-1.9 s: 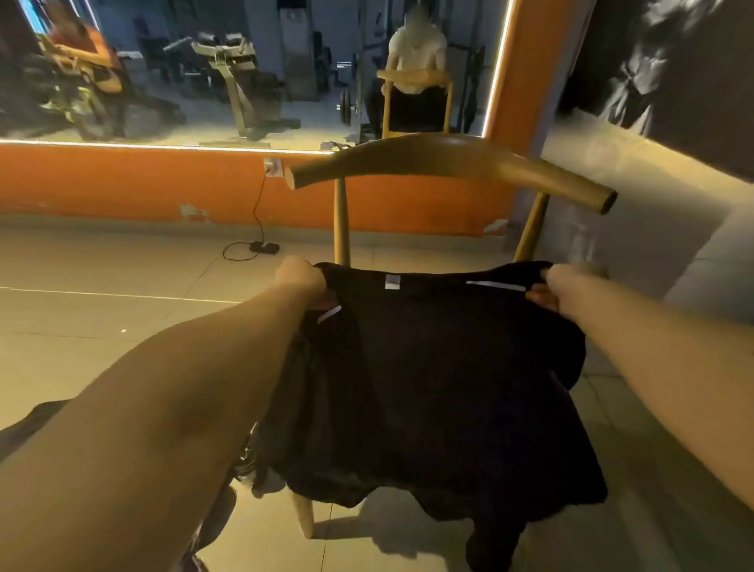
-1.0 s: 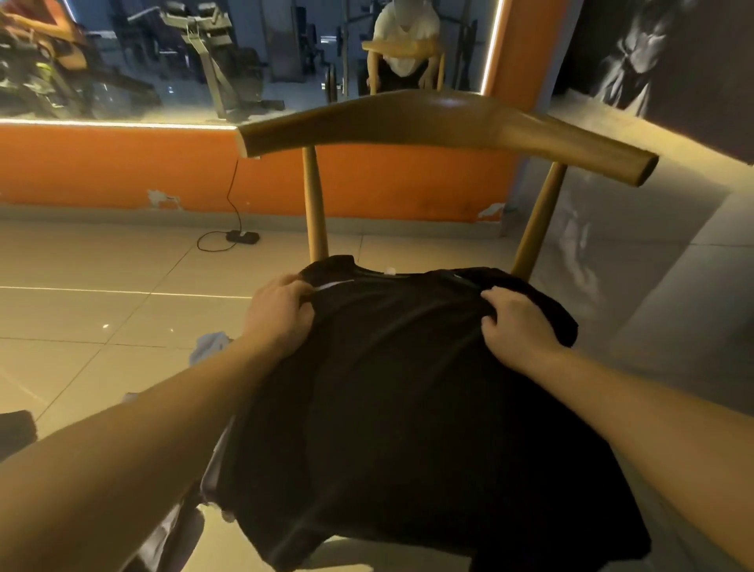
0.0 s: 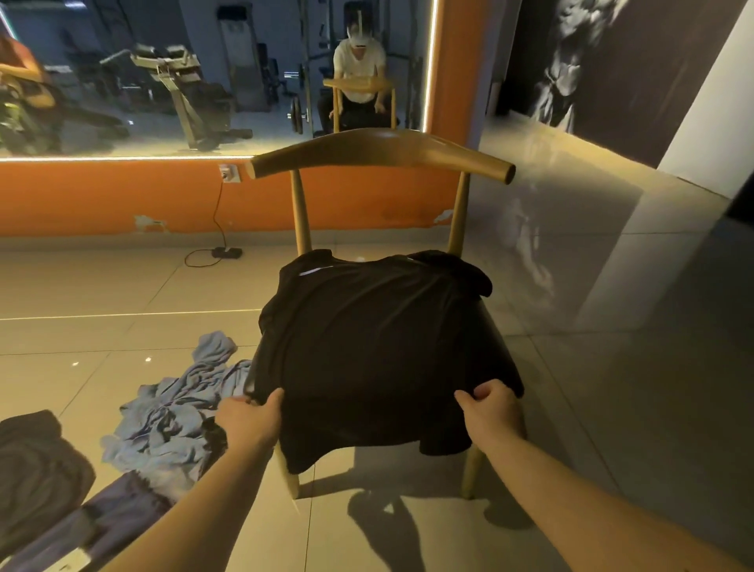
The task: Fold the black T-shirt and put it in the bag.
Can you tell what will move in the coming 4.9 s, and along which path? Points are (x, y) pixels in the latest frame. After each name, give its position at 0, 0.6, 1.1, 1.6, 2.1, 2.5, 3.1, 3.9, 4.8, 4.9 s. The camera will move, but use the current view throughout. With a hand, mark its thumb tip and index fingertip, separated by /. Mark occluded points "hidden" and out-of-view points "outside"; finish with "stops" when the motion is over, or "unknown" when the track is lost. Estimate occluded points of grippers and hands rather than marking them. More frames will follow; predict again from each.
black T-shirt: (377, 354) (392, 367) (379, 351) (367, 365) (352, 358) (359, 357) (349, 363) (332, 366) (390, 358) (389, 357)
left hand: (279, 392)/(254, 409) (230, 399)/(230, 411) (240, 372)/(236, 399) (257, 303)/(256, 323) (261, 307)/(260, 305) (253, 306)/(244, 313) (247, 376)/(255, 399) (238, 419)/(234, 421) (341, 444)/(341, 410) (347, 449)/(346, 414)
right hand: (460, 390)/(472, 395) (565, 414)/(564, 419) (513, 361)/(520, 363) (322, 282)/(321, 276) (280, 282)/(282, 283) (286, 272)/(282, 252) (254, 330)/(260, 325) (250, 326)/(253, 325) (365, 305)/(364, 303) (360, 307)/(359, 302)

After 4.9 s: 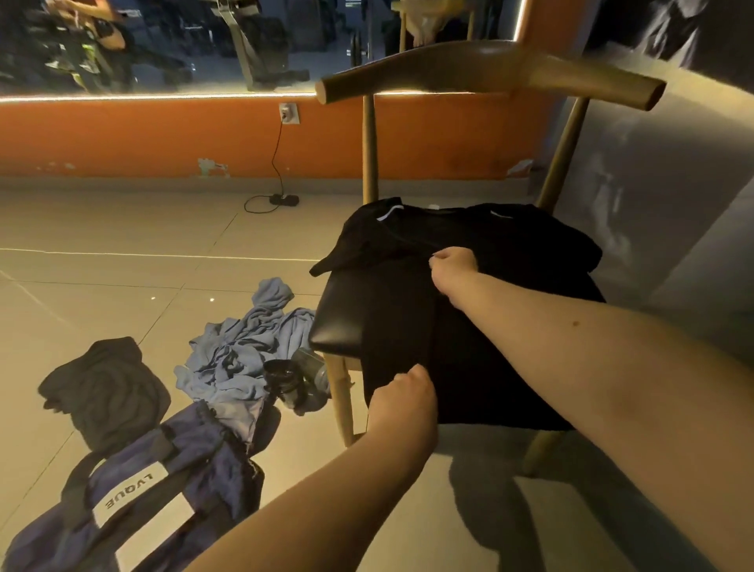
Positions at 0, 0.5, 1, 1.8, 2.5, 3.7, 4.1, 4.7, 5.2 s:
black T-shirt: (469, 318) (469, 313) (455, 313) (462, 299) (448, 287) (455, 301) (466, 305) (488, 316) (481, 331)
left hand: (418, 414)/(418, 376) (386, 360)/(382, 372) (330, 267)/(314, 256) (371, 219)/(367, 216) (393, 211)/(384, 217) (388, 215)/(379, 213) (390, 224)/(372, 221) (349, 338)/(355, 360) (379, 406)/(372, 397)
right hand: (437, 260)/(433, 254) (440, 271)/(439, 257) (374, 252)/(374, 228) (461, 216)/(473, 206) (412, 185)/(413, 190) (425, 210)/(433, 209) (415, 221)/(417, 216) (432, 346)/(433, 346) (411, 415)/(412, 411)

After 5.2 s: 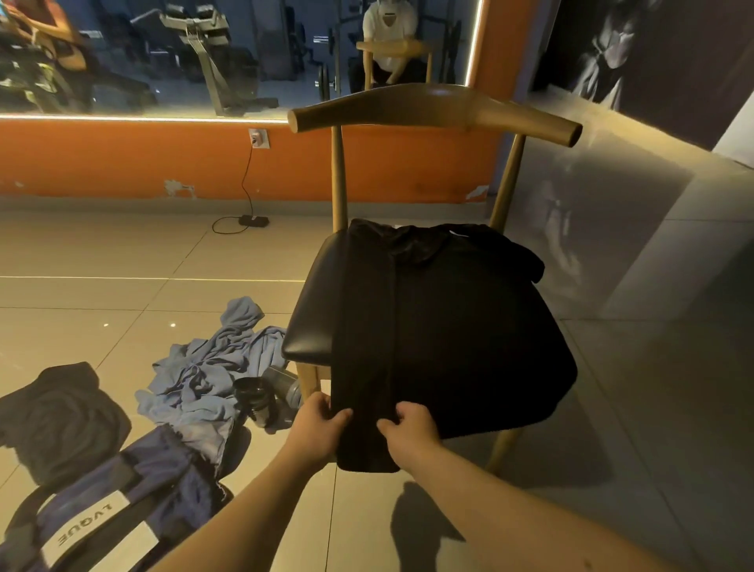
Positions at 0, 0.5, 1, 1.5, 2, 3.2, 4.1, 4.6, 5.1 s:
black T-shirt: (442, 336) (446, 324) (458, 332) (472, 338) (464, 323) (414, 331) (416, 318) (430, 311) (414, 302)
left hand: (351, 411)/(344, 403) (363, 405)/(343, 396) (522, 374)/(521, 358) (597, 383)/(569, 377) (575, 383)/(567, 378) (444, 403)/(447, 395) (428, 324)/(426, 334) (434, 255)/(429, 229) (394, 231)/(376, 226)
right hand: (380, 417)/(382, 414) (447, 407)/(452, 415) (574, 387)/(577, 372) (582, 381)/(572, 379) (571, 340)/(573, 353) (441, 263)/(440, 231) (481, 274)/(475, 269) (457, 251)/(462, 243) (444, 196)/(434, 192)

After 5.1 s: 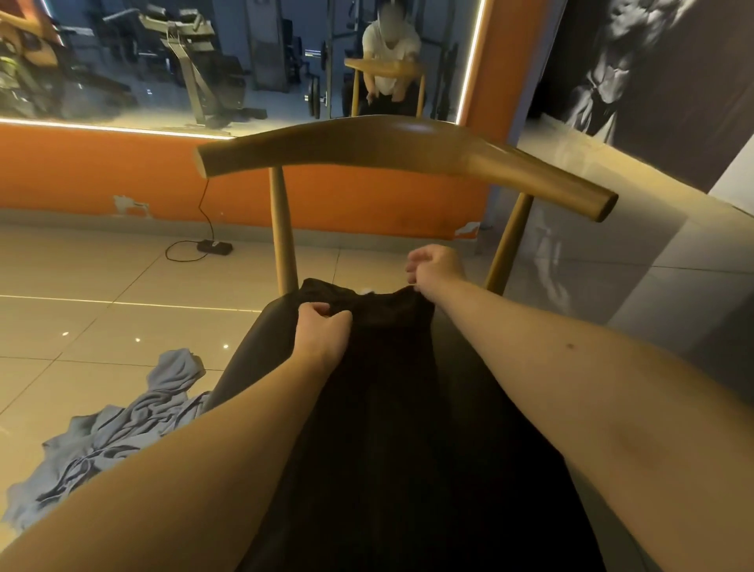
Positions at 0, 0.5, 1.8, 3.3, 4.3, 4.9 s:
black T-shirt: (371, 419) (366, 404) (361, 411) (340, 494) outside outside
left hand: (347, 317)/(326, 304) (316, 311)/(308, 298) (335, 294)/(324, 277) outside outside outside
right hand: (421, 267)/(408, 258) (424, 272)/(416, 270) (378, 301)/(385, 279) outside outside outside

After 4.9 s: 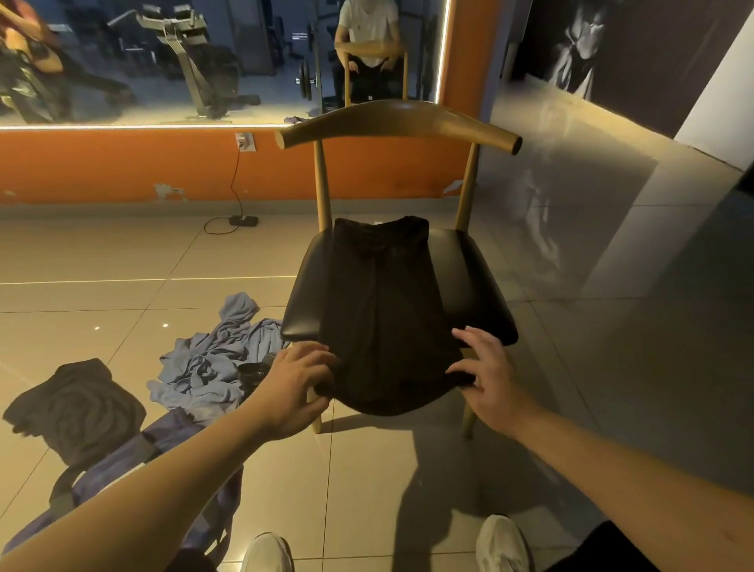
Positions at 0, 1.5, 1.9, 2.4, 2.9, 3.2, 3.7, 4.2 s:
black T-shirt: (386, 318) (382, 281) (380, 276) (382, 273) (389, 285) (390, 288) (390, 301) (393, 301)
left hand: (331, 393)/(337, 384) (335, 257)/(327, 252) (320, 288)/(307, 301) (333, 307)/(318, 311) (336, 326)/(328, 338) (330, 283)/(317, 294) (367, 249)/(355, 238) (349, 237)/(335, 231)
right hand: (460, 382)/(446, 373) (420, 255)/(433, 247) (445, 288)/(458, 282) (431, 295)/(445, 297) (455, 322)/(464, 323) (448, 279)/(462, 281) (388, 250)/(396, 242) (409, 242)/(428, 229)

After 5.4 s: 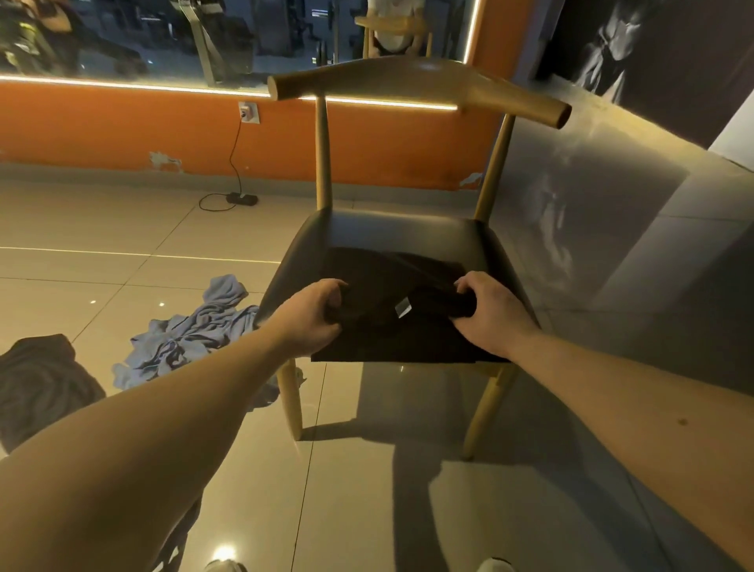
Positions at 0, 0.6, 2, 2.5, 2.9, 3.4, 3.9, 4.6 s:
black T-shirt: (397, 307) (396, 307) (400, 312) (399, 313) (399, 311) (399, 309) (398, 309) (230, 406)
left hand: (337, 325)/(340, 306) (330, 350)/(341, 327) (332, 304)/(303, 304) (328, 312)/(311, 329) unknown
right hand: (449, 317)/(455, 296) (448, 353)/(453, 341) (460, 299)/(484, 295) (460, 316)/(470, 314) unknown

